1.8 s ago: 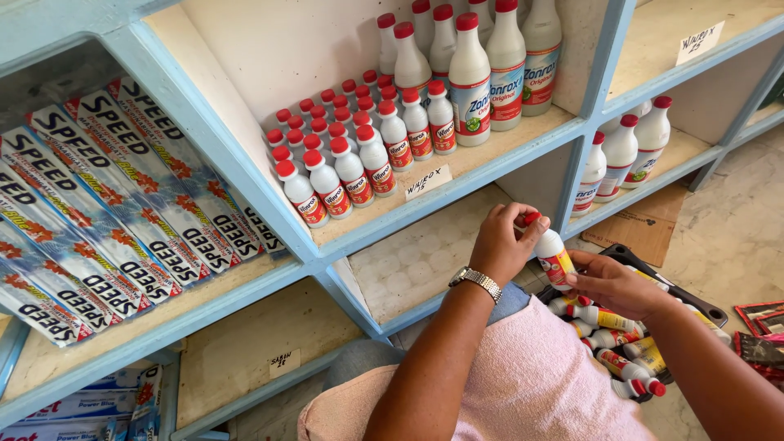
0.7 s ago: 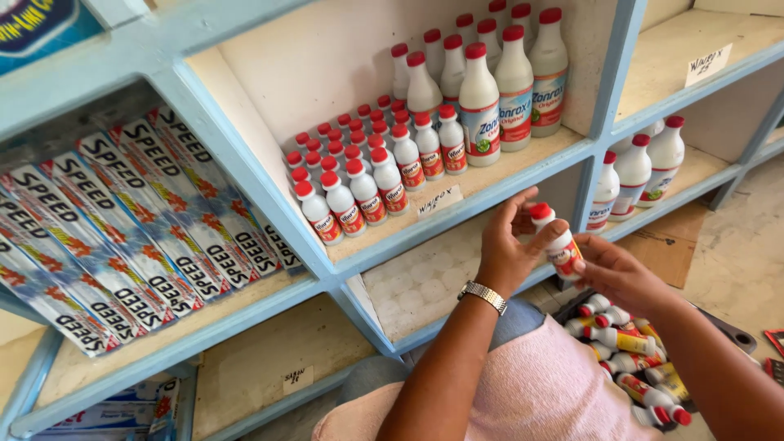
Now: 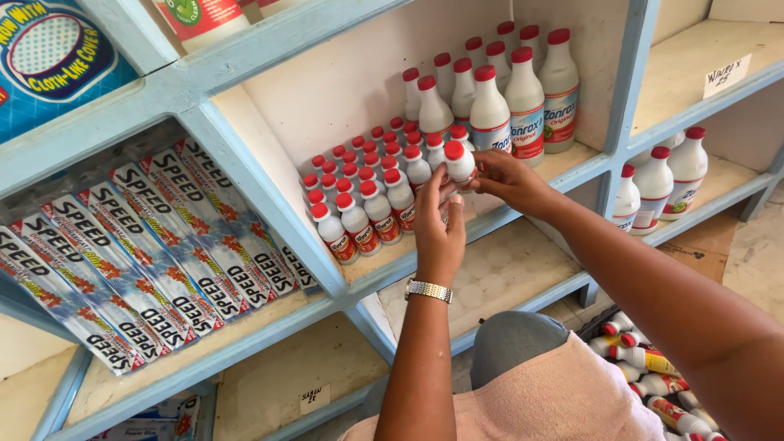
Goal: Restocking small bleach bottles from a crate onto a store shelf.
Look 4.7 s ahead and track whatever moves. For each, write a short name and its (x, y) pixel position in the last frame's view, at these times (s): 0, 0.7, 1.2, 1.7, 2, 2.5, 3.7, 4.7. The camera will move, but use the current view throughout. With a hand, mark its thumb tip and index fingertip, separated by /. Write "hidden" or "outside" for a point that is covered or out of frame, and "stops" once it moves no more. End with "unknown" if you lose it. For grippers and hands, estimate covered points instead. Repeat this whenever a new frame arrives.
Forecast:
small white red-capped bleach bottle: (461, 165) (442, 182) (436, 180) (434, 182) (434, 182) (429, 184) stops
left hand: (458, 198)/(444, 166) (437, 209)/(432, 184) (445, 210)/(429, 186) (445, 210)/(428, 187) (445, 211)/(427, 187) (445, 209)/(427, 194) (457, 204)/(452, 200) (540, 290)/(538, 278)
right hand: (473, 185)/(464, 161) (463, 204)/(451, 185) (464, 196)/(446, 184) (463, 195)/(447, 187) (463, 195)/(448, 190) (463, 195)/(447, 198) (485, 180)/(473, 169) (624, 372)/(637, 347)

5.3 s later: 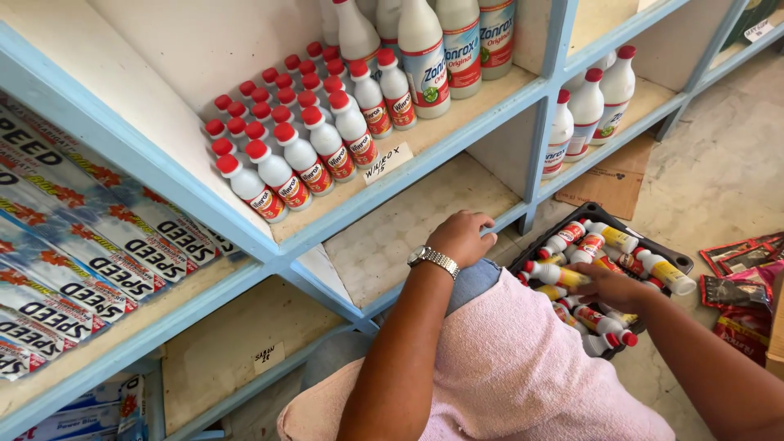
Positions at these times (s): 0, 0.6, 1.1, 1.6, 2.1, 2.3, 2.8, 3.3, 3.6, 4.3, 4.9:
small white red-capped bleach bottle: hidden (525, 246) (511, 224) (476, 156) (413, 117) (384, 125) (369, 127) (359, 126) (365, 128) stops
left hand: (494, 237)/(490, 225) (504, 233)/(507, 213) (505, 196)/(499, 179) (479, 164)/(454, 140) (415, 156)/(399, 115) (397, 159)/(381, 121) (405, 160)/(378, 133) (410, 163)/(381, 137) (415, 165)/(392, 134) (497, 238)/(493, 217) (502, 239)/(497, 223)
right hand: (573, 291)/(563, 271) (545, 258)/(524, 246) (529, 245)/(507, 230) (493, 189)/(489, 155) (435, 145)/(432, 103) (416, 148)/(405, 117) (411, 151)/(411, 126) (414, 153)/(398, 144) (427, 164)/(418, 150) (576, 312)/(581, 282) (587, 326)/(580, 298)

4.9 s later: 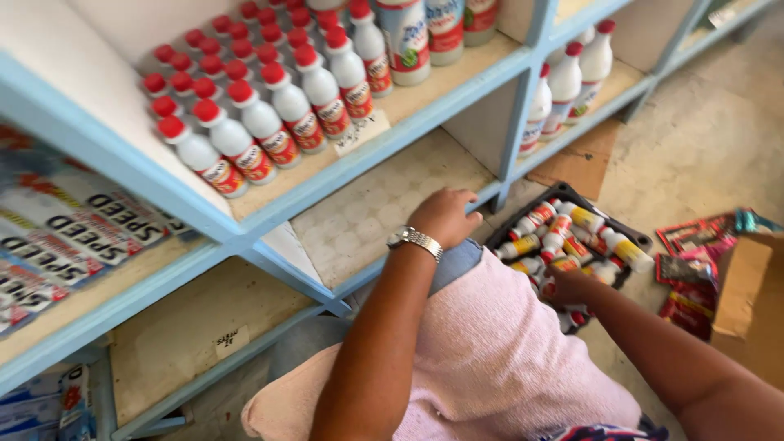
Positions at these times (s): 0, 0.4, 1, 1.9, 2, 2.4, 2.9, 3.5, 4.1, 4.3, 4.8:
small white red-capped bleach bottle: hidden (541, 238) (503, 203) (492, 174) (491, 164) (481, 111) (406, 81) (394, 76) (378, 74) (375, 67) (375, 67)
left hand: (478, 215)/(473, 199) (495, 236)/(506, 200) (509, 205)/(505, 177) (489, 161)/(472, 151) (488, 162)/(474, 146) (476, 147)/(466, 103) (432, 136)/(403, 88) (424, 155)/(409, 114) (404, 147)/(394, 112) (403, 144)/(393, 109) (403, 138)/(391, 106)
right hand: (551, 301)/(546, 274) (545, 214)/(531, 211) (523, 198)/(500, 205) (516, 190)/(504, 182) (515, 185)/(504, 175) (484, 146)/(481, 121) (426, 116)/(424, 80) (421, 119)/(425, 109) (421, 115)/(411, 102) stops

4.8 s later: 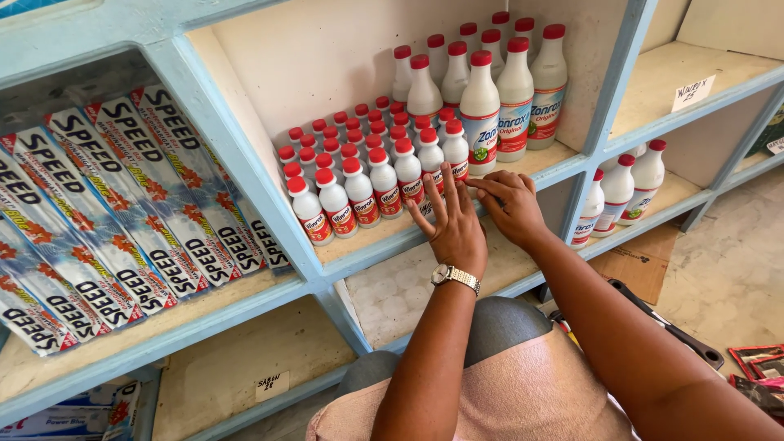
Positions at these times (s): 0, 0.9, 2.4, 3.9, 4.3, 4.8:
small white red-capped bleach bottle: hidden hidden (607, 358) (482, 184) (424, 166) (342, 203)
left hand: (465, 205)/(457, 179) (503, 242)/(531, 217) (493, 277)/(493, 257) (493, 204)/(475, 176) (448, 172)/(415, 144) (354, 200)/(334, 169)
right hand: (481, 193)/(472, 181) (488, 226)/(486, 196) (608, 372)/(604, 353) (482, 221)/(495, 181) (430, 210)/(439, 167) (355, 235)/(356, 196)

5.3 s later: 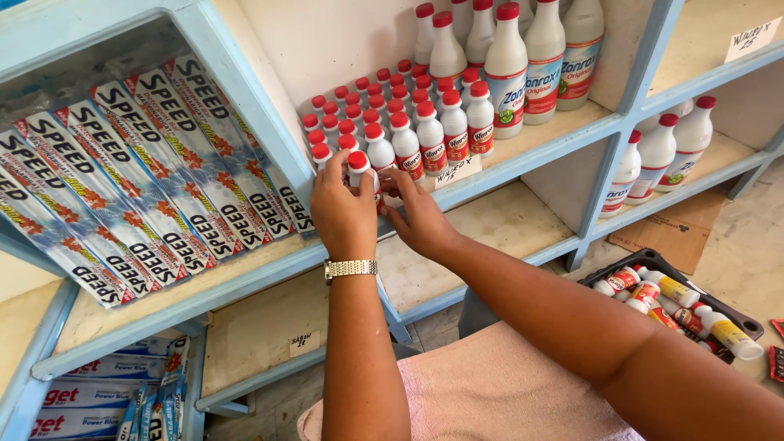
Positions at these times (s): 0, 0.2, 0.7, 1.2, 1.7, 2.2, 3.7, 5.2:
small white red-capped bleach bottle: (361, 178) (360, 178) (324, 158) (326, 174) (339, 181) stops
small white red-capped bleach bottle: hidden hidden hidden hidden hidden hidden (597, 297) (404, 176)
left hand: (368, 171)/(348, 150) (363, 172)/(346, 145) (347, 172)/(346, 152) (367, 175)/(368, 151) (442, 166)/(453, 143) (546, 215)/(568, 197) (555, 265)/(558, 255) (416, 160)/(402, 130)
right hand: (384, 210)/(385, 172) (386, 215)/(381, 184) (382, 232)/(373, 207) (379, 247)/(369, 222) (414, 213)/(412, 189) (564, 189)/(555, 180) (597, 310)/(595, 302) (415, 210)/(410, 173)

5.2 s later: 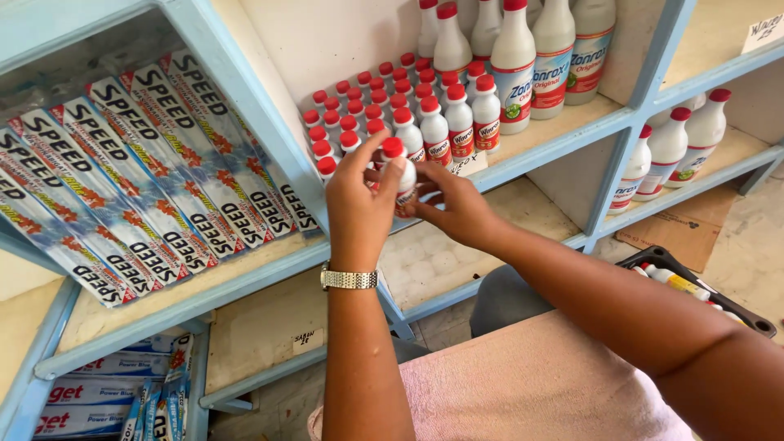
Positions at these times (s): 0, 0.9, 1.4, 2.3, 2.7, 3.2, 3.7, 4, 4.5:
small white red-capped bleach bottle: (399, 175) (367, 175) (362, 167) (372, 166) stops
small white red-capped bleach bottle: hidden hidden hidden hidden hidden hidden hidden (557, 291) (550, 252)
left hand: (408, 161)/(394, 131) (359, 167)/(356, 142) (379, 171)/(364, 131) (535, 227)/(550, 206) (531, 268)/(532, 250) (535, 260)/(533, 243) (536, 260)/(535, 245) (539, 261)/(537, 246) (554, 228)/(552, 218)
right hand: (409, 209)/(405, 173) (388, 216)/(388, 185) (391, 224)/(386, 184) (576, 188)/(580, 176) (594, 294)/(589, 288) (585, 334)/(579, 321) (582, 334)/(574, 327) (566, 303)/(559, 302) (556, 284)/(537, 260)

